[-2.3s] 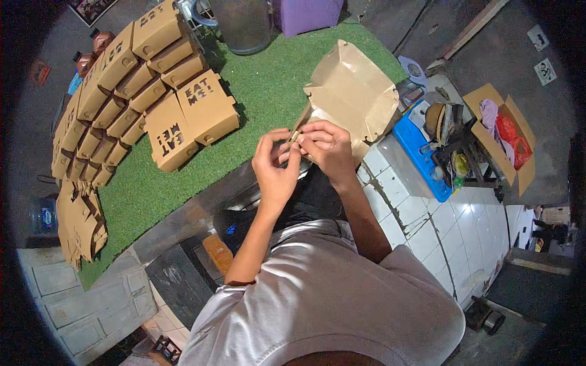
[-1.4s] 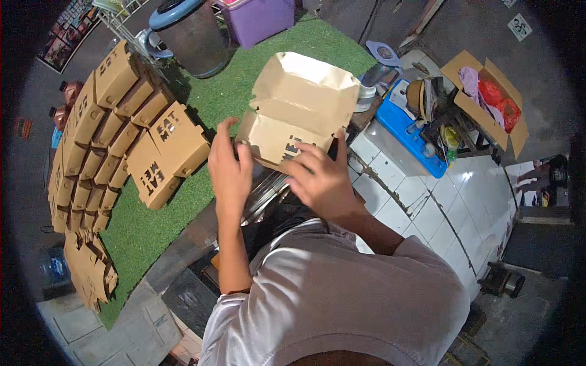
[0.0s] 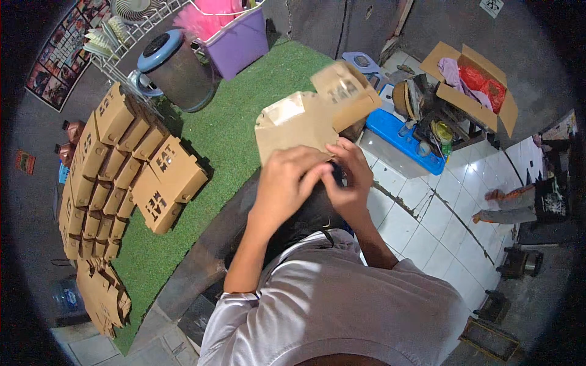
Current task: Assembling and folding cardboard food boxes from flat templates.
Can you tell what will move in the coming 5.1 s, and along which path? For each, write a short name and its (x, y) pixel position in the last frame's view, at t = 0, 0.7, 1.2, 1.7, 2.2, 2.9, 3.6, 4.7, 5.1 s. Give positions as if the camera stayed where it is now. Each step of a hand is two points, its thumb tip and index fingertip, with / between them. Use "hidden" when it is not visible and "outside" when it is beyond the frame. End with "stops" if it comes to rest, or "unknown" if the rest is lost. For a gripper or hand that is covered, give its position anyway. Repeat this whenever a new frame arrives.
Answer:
brown cardboard clamshell food box: (313, 121) (260, 155) (238, 237) (227, 261) (221, 283) (196, 289) (232, 297) (209, 298) (206, 294)
left hand: (324, 170)/(325, 157) (281, 198)/(279, 188) (268, 254)/(260, 234) (246, 263)/(243, 253) (238, 279)/(226, 269) (235, 300)/(204, 286) (228, 296)/(231, 295) (228, 289)/(230, 288) (228, 290)/(221, 290)
right hand: (320, 170)/(330, 144) (300, 200)/(294, 195) (283, 243)/(274, 243) (259, 258)/(252, 256) (246, 270)/(239, 268) (215, 278)/(203, 263) (234, 288)/(219, 282) (229, 281)/(229, 278) (231, 282)/(225, 280)

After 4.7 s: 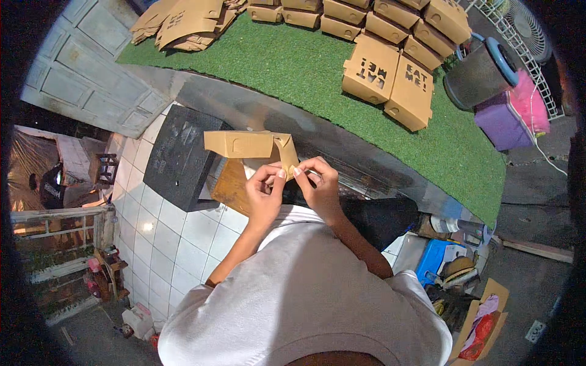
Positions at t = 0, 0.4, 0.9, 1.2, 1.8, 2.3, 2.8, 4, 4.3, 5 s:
brown cardboard clamshell food box: (261, 151) (267, 146) (271, 152) (267, 167) (275, 162) (281, 171) (305, 185) (315, 194) (309, 193) (315, 190)
left hand: (283, 173)/(285, 174) (284, 173)/(279, 164) (287, 183)/(282, 162) (287, 197)/(286, 181) (286, 189)/(288, 166) (283, 197)/(285, 190) (303, 176)/(302, 179) (317, 190)/(321, 178) (312, 184)/(314, 172) (317, 171)/(316, 169)
right hand: (294, 171)/(297, 170) (295, 174)/(296, 167) (291, 182)/(291, 175) (292, 179)/(293, 164) (299, 179)/(303, 156) (312, 167)/(321, 149) (312, 178)/(316, 169) (329, 196)/(332, 189) (318, 204)/(322, 186) (315, 209)/(322, 189)

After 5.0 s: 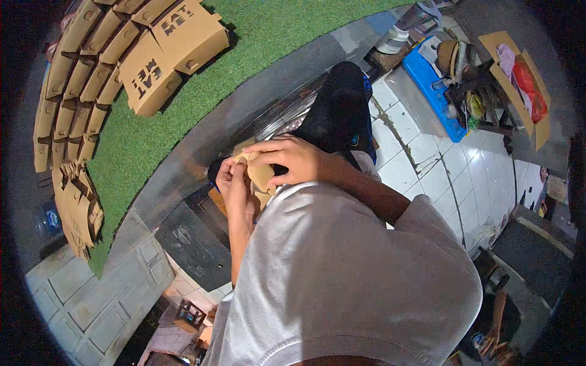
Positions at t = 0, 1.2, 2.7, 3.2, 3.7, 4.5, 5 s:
brown cardboard clamshell food box: (256, 172) (255, 158) (255, 163) (254, 162) (252, 170) (244, 170) (248, 164)
left hand: (241, 158)/(240, 159) (250, 163)/(255, 164) (261, 167)/(265, 172) (263, 166)/(267, 169) (269, 172)/(273, 176) (266, 174)/(266, 173) (257, 163)/(253, 157)
right hand: (273, 185)/(255, 169) (276, 175)/(273, 170) (280, 166)/(278, 160) (278, 166)/(274, 157) (278, 168)/(275, 160) (273, 168)/(267, 154) (271, 163)/(257, 143)

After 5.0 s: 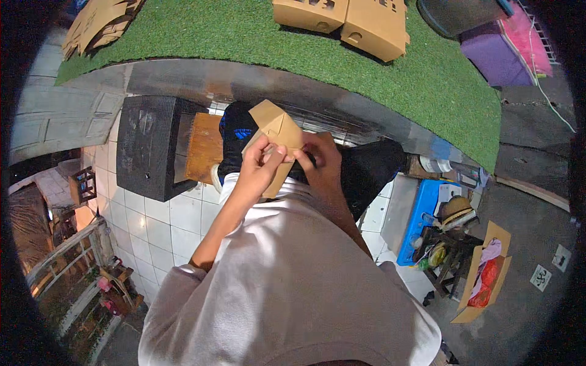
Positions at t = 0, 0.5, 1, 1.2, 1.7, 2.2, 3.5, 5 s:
brown cardboard clamshell food box: (277, 139) (268, 142) (256, 164) (250, 163) (251, 161) (249, 148) (238, 141) (256, 146)
left hand: (285, 147)/(286, 140) (287, 179)/(294, 171) (224, 188)/(224, 167) (220, 177)/(213, 161) (226, 179)/(216, 160) (228, 159)/(219, 132) (227, 122)/(217, 126) (241, 147)/(235, 128)
right hand: (291, 157)/(300, 133) (322, 163)/(307, 107) (278, 174)/(273, 140) (269, 169)/(272, 132) (266, 155)/(272, 134) (269, 158)/(275, 142) (246, 124)/(257, 129) (269, 154)/(284, 129)

